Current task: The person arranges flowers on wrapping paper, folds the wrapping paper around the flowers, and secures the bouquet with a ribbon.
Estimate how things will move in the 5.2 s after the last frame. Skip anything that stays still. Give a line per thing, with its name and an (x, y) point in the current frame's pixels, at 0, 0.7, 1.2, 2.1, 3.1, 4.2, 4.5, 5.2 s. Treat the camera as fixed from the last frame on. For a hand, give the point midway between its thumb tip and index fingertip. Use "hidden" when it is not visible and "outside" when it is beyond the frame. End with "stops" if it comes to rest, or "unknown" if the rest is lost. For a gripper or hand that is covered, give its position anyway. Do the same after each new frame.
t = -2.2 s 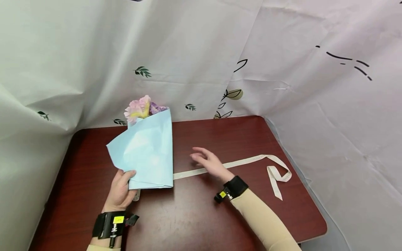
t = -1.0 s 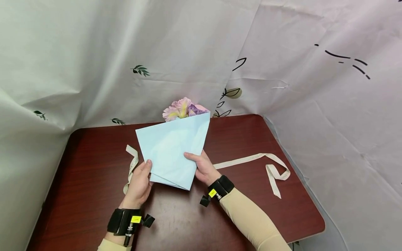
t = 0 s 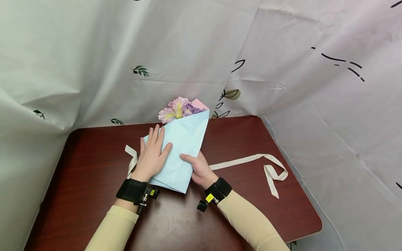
flower bouquet wrapped in light blue paper: (178, 145) (184, 144) (187, 143) (190, 142) (191, 142) (187, 146) stops
left hand: (167, 135) (167, 145) (166, 157) (160, 157) (164, 165) (170, 159) (163, 143) (169, 146)
right hand: (181, 150) (185, 148) (189, 147) (195, 145) (194, 146) (190, 151) stops

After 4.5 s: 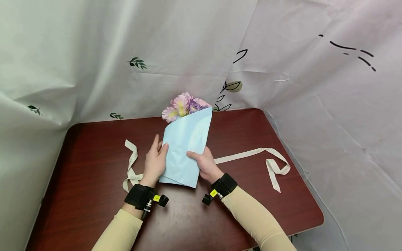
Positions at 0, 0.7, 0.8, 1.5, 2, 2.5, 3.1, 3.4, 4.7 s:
flower bouquet wrapped in light blue paper: (186, 142) (185, 142) (185, 143) (189, 152) (197, 161) stops
left hand: (162, 139) (168, 142) (168, 144) (175, 150) (183, 161) (179, 157) (181, 159) (189, 163) (195, 182)
right hand: (188, 148) (189, 149) (189, 149) (195, 157) (204, 161) (210, 159) (212, 159) (208, 162) (215, 176)

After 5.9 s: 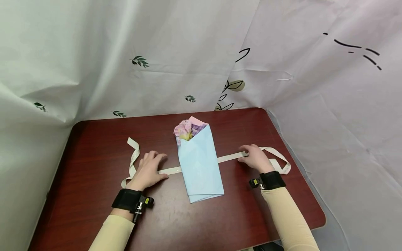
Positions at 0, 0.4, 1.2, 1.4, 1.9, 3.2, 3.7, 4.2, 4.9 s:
cream ribbon: (223, 159) (223, 159) (222, 162) (222, 162) (221, 158) (201, 152) (199, 153) (203, 148) (202, 153)
left hand: (168, 168) (160, 169) (157, 160) (160, 158) (166, 143) (198, 143) (204, 152) (205, 154) (200, 153)
right hand: (240, 155) (244, 157) (246, 159) (244, 155) (231, 137) (200, 148) (205, 139) (206, 141) (208, 160)

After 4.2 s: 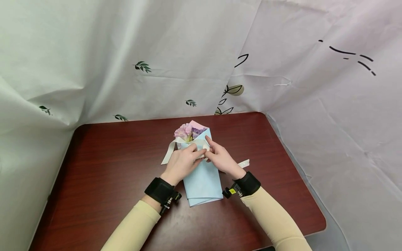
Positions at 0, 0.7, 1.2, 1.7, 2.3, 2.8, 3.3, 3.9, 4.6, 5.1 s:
cream ribbon: (203, 151) (203, 155) (201, 157) (198, 157) (198, 156) (198, 160) (198, 162) stops
left hand: (205, 156) (201, 155) (198, 159) (183, 155) (169, 156) (160, 161) (155, 167) (145, 164) (132, 169) (126, 171)
right hand: (206, 144) (209, 162) (199, 164) (222, 158) (229, 157) (235, 157) (237, 158) (238, 159) (243, 160) (247, 162)

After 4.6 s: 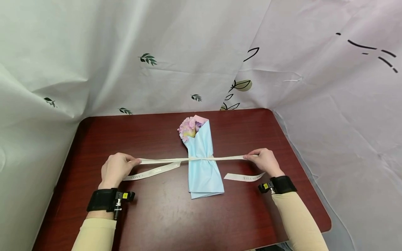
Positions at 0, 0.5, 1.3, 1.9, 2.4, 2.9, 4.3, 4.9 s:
left hand: (137, 164) (131, 166) (122, 163) (113, 162) (112, 162) (117, 167) (186, 161) (178, 151)
right hand: (248, 158) (253, 160) (257, 162) (257, 163) (258, 163) (257, 161) (218, 163) (219, 161)

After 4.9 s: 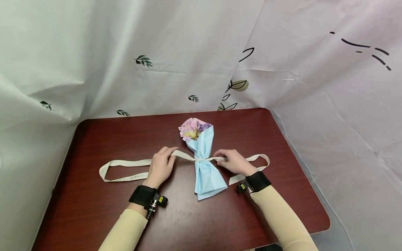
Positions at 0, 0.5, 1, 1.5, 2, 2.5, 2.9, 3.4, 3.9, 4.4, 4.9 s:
cream ribbon: (201, 160) (201, 159) (201, 160) (201, 159) (201, 159) (201, 159) (201, 159) (201, 155) stops
left hand: (176, 152) (173, 146) (177, 141) (183, 143) (186, 143) (187, 149) (194, 153) (200, 157) stops
right hand: (217, 161) (222, 160) (222, 158) (222, 156) (222, 157) (232, 152) (231, 128) (191, 120) (172, 141) (198, 152) (200, 153)

